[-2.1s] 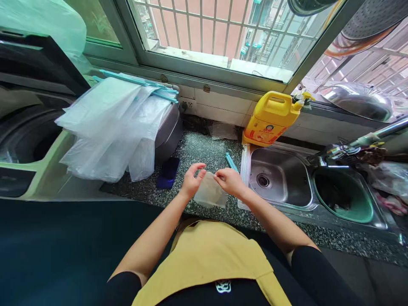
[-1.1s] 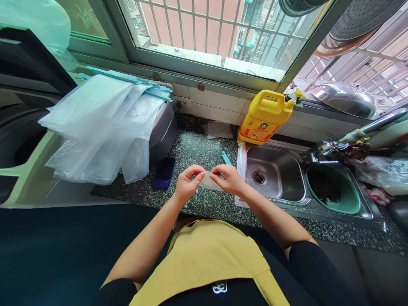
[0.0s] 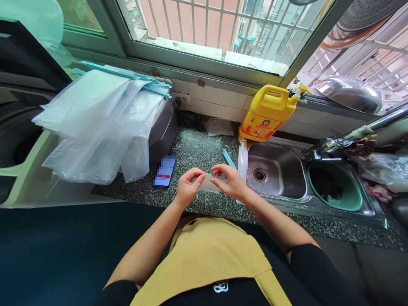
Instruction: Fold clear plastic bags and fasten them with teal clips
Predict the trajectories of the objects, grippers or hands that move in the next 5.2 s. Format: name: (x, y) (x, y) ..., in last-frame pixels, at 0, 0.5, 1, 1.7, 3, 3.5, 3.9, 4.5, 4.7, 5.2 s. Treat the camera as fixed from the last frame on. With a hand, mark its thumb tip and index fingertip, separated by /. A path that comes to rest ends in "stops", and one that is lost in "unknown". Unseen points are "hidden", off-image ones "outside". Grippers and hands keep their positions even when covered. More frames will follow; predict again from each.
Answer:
small clear plastic bag: (208, 184) (208, 182) (211, 182) (212, 185) (213, 179) (213, 180) (214, 181) (225, 187) stops
left hand: (204, 174)/(205, 177) (205, 177)/(205, 179) (202, 187)/(205, 174) (206, 181)/(207, 185) (198, 173)/(200, 175) (198, 174)/(199, 176) (203, 175)/(204, 167) (224, 177)/(222, 182) stops
right hand: (211, 178)/(210, 174) (211, 179)/(212, 179) (218, 180)/(219, 184) (218, 181)/(221, 184) (231, 173)/(234, 159) (228, 173)/(228, 171) (229, 175)/(230, 178) (230, 178)/(231, 178) (232, 176)/(233, 179) (228, 177)/(231, 179)

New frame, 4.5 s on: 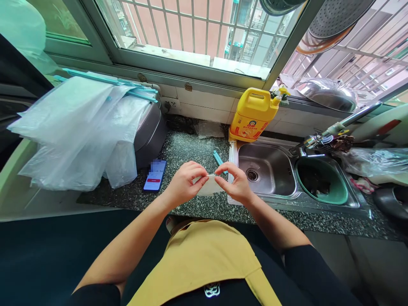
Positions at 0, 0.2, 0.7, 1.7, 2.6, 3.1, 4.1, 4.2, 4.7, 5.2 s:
small clear plastic bag: (210, 186) (211, 184) (210, 184) (206, 181) (207, 182) (205, 182) (199, 180) (200, 179) (197, 183) (190, 178)
left hand: (209, 176)/(208, 182) (208, 176)/(207, 181) (209, 176)/(208, 181) (200, 174)/(198, 180) (197, 179)/(196, 185) (195, 182)/(195, 187) (196, 174)/(197, 180) (194, 174)/(195, 181) (191, 183)/(190, 164) (182, 181)/(188, 181)
right hand: (215, 177)/(216, 177) (216, 175)/(218, 178) (213, 176)/(216, 178) (214, 175)/(215, 172) (215, 169)/(216, 175) (211, 166)/(211, 171) (209, 177)/(210, 175) (212, 176)/(214, 179) (207, 177)/(212, 180) (226, 164)/(226, 164)

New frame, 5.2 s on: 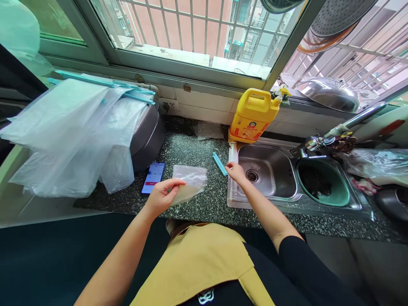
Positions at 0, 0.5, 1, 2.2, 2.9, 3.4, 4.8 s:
small clear plastic bag: (189, 183) (191, 184) (192, 186) (195, 186) (197, 195) (180, 187) (200, 188)
teal sealing clip: (219, 165) (220, 162) (218, 161) (191, 190) (189, 194) (191, 184) (201, 189)
left hand: (180, 186)/(186, 186) (180, 186)/(186, 188) (184, 187)/(189, 187) (193, 184)/(190, 192) (186, 183)/(187, 194) (178, 173)/(177, 185) (190, 177)/(194, 187)
right hand: (226, 166)/(226, 166) (223, 170)/(225, 169) (226, 169)/(224, 172) (211, 191)/(209, 187) (211, 193)/(205, 189) (211, 187)/(207, 183) (219, 190)/(214, 186)

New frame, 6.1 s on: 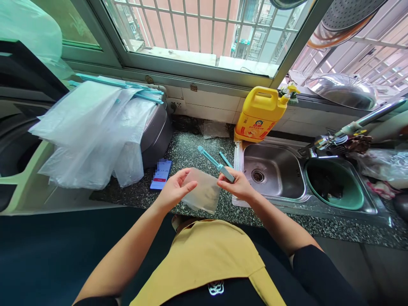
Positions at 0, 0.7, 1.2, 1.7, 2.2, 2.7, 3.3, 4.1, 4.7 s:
small clear plastic bag: (203, 190) (208, 186) (209, 185) (207, 186) (208, 186) (205, 185) (205, 183) (207, 181) (206, 179)
teal sealing clip: (215, 163) (216, 168) (217, 175) (213, 179) (217, 185) (203, 174) (203, 172) (225, 184) (234, 184)
left hand: (198, 182)/(198, 174) (210, 171)/(209, 177) (208, 167)/(204, 175) (203, 166)/(200, 173) (202, 172)/(203, 174) (194, 173)/(194, 174) (195, 171)/(195, 173) (199, 172)/(198, 175) (196, 167)/(193, 169)
right hand: (215, 182)/(220, 185) (219, 182)/(226, 187) (222, 184)/(228, 189) (218, 185)/(224, 190) (220, 181)/(218, 183) (220, 181)/(220, 183) (219, 179)/(221, 184) (228, 181)/(223, 180) (237, 190)/(234, 184)

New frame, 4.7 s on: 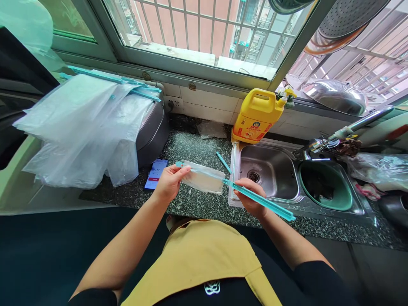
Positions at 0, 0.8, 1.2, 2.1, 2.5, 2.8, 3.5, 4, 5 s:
small clear plastic bag: (203, 179) (206, 180) (208, 182) (207, 184) (207, 187) (208, 188) (199, 195) (198, 200) (200, 189)
teal sealing clip: (231, 184) (208, 177) (208, 178) (205, 179) (205, 181) (206, 182) (200, 191) (200, 194) (201, 178)
left hand: (194, 167)/(190, 169) (199, 176)/(196, 178) (204, 180)/(201, 181) (201, 183)/(199, 183) (196, 184)/(199, 181) (195, 185)/(196, 179) (203, 196)/(203, 190) (204, 198)/(205, 194) (191, 177)/(189, 178)
right hand: (234, 190)/(232, 185) (223, 183)/(224, 168) (222, 181)/(221, 180) (221, 180)/(222, 182) (223, 181)/(223, 183) (223, 182)/(222, 184) (203, 195)/(203, 193) (206, 195)/(202, 194) (218, 184)/(221, 187)

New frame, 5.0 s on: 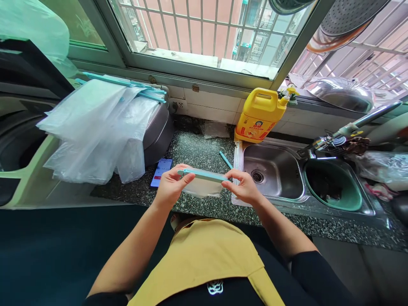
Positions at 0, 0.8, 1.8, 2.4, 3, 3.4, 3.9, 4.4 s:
small clear plastic bag: (203, 185) (208, 183) (211, 166) (209, 166) (204, 165) (184, 156) (92, 88) (103, 101)
teal sealing clip: (204, 174) (207, 172) (211, 157) (213, 152) (208, 148) (183, 141) (88, 62) (101, 83)
left hand: (194, 173)/(193, 175) (207, 174)/(204, 175) (182, 170)/(176, 165) (200, 151)/(199, 151) (195, 147)/(194, 149) (170, 137)/(170, 140) (65, 84)/(61, 82) unknown
right hand: (221, 181)/(223, 184) (212, 178)/(212, 177) (214, 162)/(217, 165) (227, 158)/(218, 146) (219, 169)/(219, 159) (202, 145)/(198, 141) (116, 77)/(120, 77) (121, 89)/(124, 85)

